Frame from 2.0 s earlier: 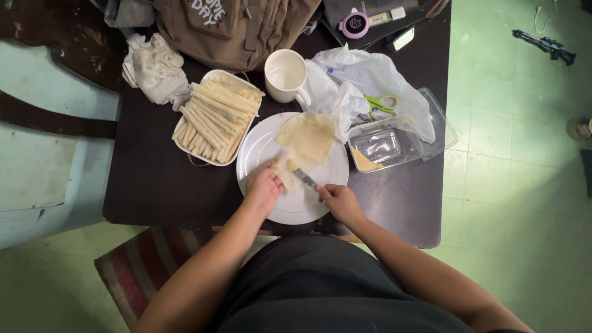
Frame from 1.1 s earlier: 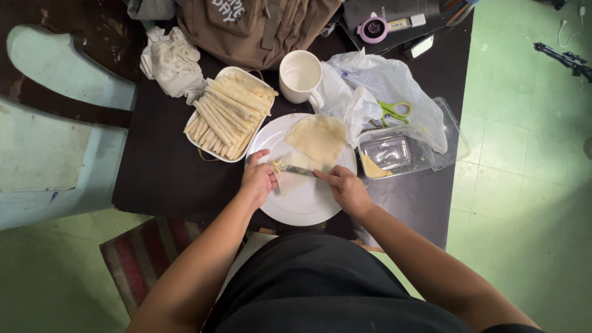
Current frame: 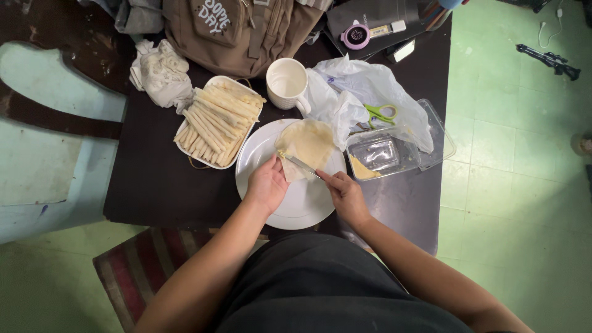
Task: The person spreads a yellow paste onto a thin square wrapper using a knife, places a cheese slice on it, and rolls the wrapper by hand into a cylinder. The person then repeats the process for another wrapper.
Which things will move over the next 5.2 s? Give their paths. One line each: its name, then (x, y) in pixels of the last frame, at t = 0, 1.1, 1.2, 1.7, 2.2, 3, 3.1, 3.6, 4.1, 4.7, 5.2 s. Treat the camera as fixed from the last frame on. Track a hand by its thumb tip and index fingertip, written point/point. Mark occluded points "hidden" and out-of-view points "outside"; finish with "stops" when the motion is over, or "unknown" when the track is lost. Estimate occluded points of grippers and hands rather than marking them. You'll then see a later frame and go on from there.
metal table knife: (312, 170) (307, 176) (307, 176) (321, 177) (304, 185) (309, 192) (317, 190) (306, 185) (318, 187) (328, 172) (317, 161)
thin spring roll wrapper: (295, 165) (286, 150) (287, 149) (285, 149) (285, 154) (283, 159) (284, 158) (286, 158) (286, 162) (283, 171) (276, 179)
left hand: (272, 155)/(287, 148) (269, 145)/(275, 143) (269, 143)/(276, 141) (266, 140)/(276, 137) (267, 149)/(275, 147) (263, 153)/(271, 149) (261, 152)/(269, 148) (271, 155)/(278, 153) (264, 155)/(275, 153) (260, 167)/(269, 166) (264, 185)/(259, 172)
right hand: (327, 184)/(318, 171) (327, 190)/(314, 177) (327, 191)/(315, 178) (338, 192)/(328, 176) (316, 192)/(306, 181) (322, 201)/(314, 192) (328, 200)/(322, 191) (322, 195)/(315, 182) (336, 199)/(326, 186) (344, 189)/(334, 173) (314, 188)/(306, 175)

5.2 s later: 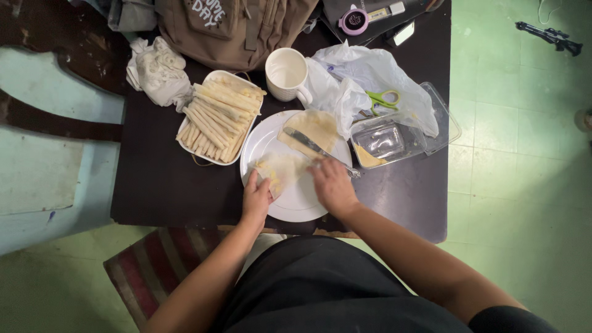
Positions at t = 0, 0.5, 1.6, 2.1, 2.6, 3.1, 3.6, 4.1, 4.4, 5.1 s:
thin spring roll wrapper: (280, 173) (291, 187) (291, 182) (292, 181) (295, 182) (295, 180) (295, 180) (291, 178) (291, 179) (288, 174)
left hand: (268, 179)/(263, 166) (269, 196)/(267, 186) (265, 186)/(262, 183) (268, 188)/(274, 190) (277, 189)/(276, 189) (277, 188)/(279, 189) (280, 192)/(280, 192) (276, 191)/(278, 191) (278, 187)/(278, 188) (275, 186)/(274, 185)
right hand: (318, 180)/(310, 168) (322, 176)/(313, 167) (304, 202)/(308, 201) (301, 207)/(300, 200) (301, 199)/(303, 198) (299, 196)/(299, 194) (303, 193)/(304, 192) (299, 196)/(297, 193) (297, 191)/(299, 189) (299, 189)/(295, 184)

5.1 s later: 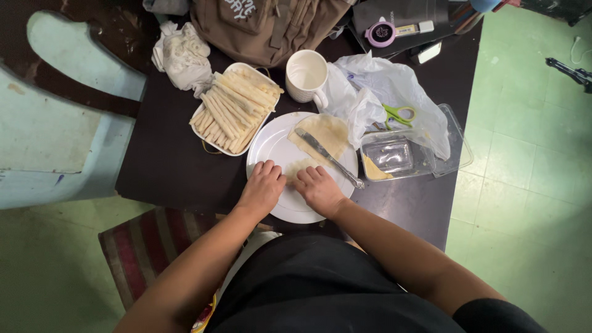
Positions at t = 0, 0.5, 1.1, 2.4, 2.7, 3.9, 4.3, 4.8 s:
thin spring roll wrapper: (294, 175) (290, 175) (287, 169) (313, 173) (313, 178) (283, 171) (295, 162) (291, 175)
left hand: (280, 185)/(279, 184) (287, 179)/(279, 181) (275, 160)/(285, 160) (307, 159)/(321, 162) (307, 166)/(322, 166) (246, 131)/(273, 115) (263, 129)/(290, 112) (259, 129)/(293, 120)
right hand: (303, 191)/(300, 186) (299, 181)/(298, 178) (293, 91)/(308, 72) (319, 205)/(330, 158) (322, 200)/(335, 158) (293, 184)/(286, 168) (309, 184)/(296, 156) (294, 189)/(295, 180)

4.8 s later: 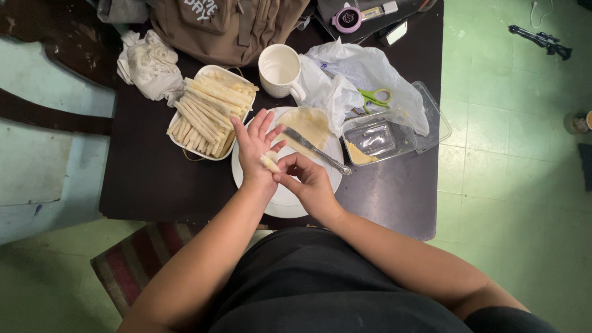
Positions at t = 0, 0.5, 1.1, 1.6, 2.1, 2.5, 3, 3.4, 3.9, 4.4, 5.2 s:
thin spring roll wrapper: (271, 165) (265, 163) (271, 150) (295, 146) (299, 137) (280, 132) (294, 136) (309, 129) (294, 139) (310, 134) (292, 144)
left hand: (232, 121)/(266, 109) (226, 114)/(263, 105) (232, 109)/(269, 94) (270, 121)/(282, 97) (306, 147)/(308, 148) (283, 130)/(284, 118) (264, 107)/(279, 88) (310, 135)/(313, 121) (275, 123)/(275, 114) (307, 147)/(316, 127) (276, 115)/(278, 92)
right hand: (275, 178)/(276, 169) (280, 177)/(279, 165) (285, 168)/(275, 146) (308, 138)/(288, 125) (337, 100)/(307, 95) (286, 151)/(288, 120) (301, 142)/(293, 114) (325, 97)/(322, 77) (293, 142)/(290, 128) (325, 98)/(323, 78) (302, 144)/(292, 123)

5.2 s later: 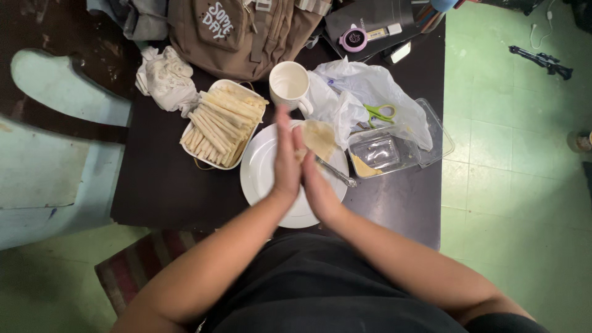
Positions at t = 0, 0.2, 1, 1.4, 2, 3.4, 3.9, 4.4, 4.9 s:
metal table knife: (324, 164) (324, 164) (324, 164) (324, 164) (324, 164) (348, 154) (387, 175) (386, 175) (358, 184)
thin spring roll wrapper: (300, 155) (314, 146) (280, 159) (294, 141) (230, 136) hidden hidden hidden hidden
thin spring roll wrapper: hidden hidden hidden hidden hidden (318, 140) (325, 141) (324, 140) (318, 104)
left hand: (285, 127)/(287, 106) (316, 155)/(321, 129) (249, 127)/(269, 112) (305, 156)/(305, 144) (215, 124)/(218, 122) (317, 174)/(318, 163) (318, 152)/(319, 150) (312, 128)/(309, 129) (312, 95)/(310, 96)
right hand: (310, 155)/(300, 135) (307, 130)/(327, 91) (287, 171)/(280, 161) (297, 132)/(311, 104) (249, 148)/(244, 147) (353, 176)/(354, 168) (370, 192)/(369, 186) (348, 178)/(350, 170) (333, 186)/(327, 152)

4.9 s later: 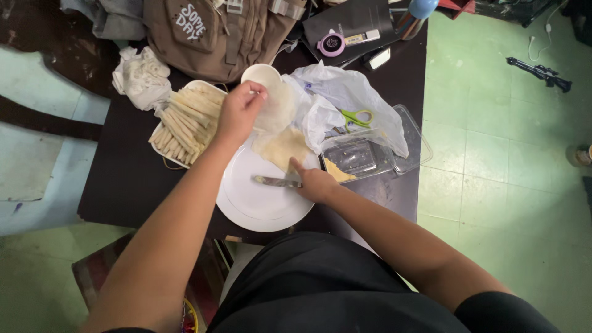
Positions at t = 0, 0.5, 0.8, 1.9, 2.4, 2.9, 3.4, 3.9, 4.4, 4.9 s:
metal table knife: (290, 183) (329, 183) (357, 159) (371, 162) (370, 162) (368, 164) (364, 169) (283, 185) (266, 185) (258, 178)
thin spring roll wrapper: (272, 106) (277, 140) (272, 171) (277, 171) (277, 171) (277, 171) (284, 173) (277, 174) stops
left hand: (265, 97)/(265, 98) (265, 142)/(266, 138) (266, 192)/(269, 187) (346, 184)/(326, 131) (347, 184)/(328, 129) (345, 183)/(326, 128) (285, 162)/(284, 151) (251, 171)/(248, 167) (261, 170)/(258, 169) (250, 167)/(257, 164)
right hand: (299, 192)/(294, 157) (327, 196)/(329, 195) (356, 170)/(360, 173) (367, 166)/(358, 158) (373, 165)/(358, 158) (376, 170)/(356, 157) (382, 179)/(360, 162) (318, 199)/(297, 186) (299, 198)/(288, 185) (287, 191)/(280, 177)

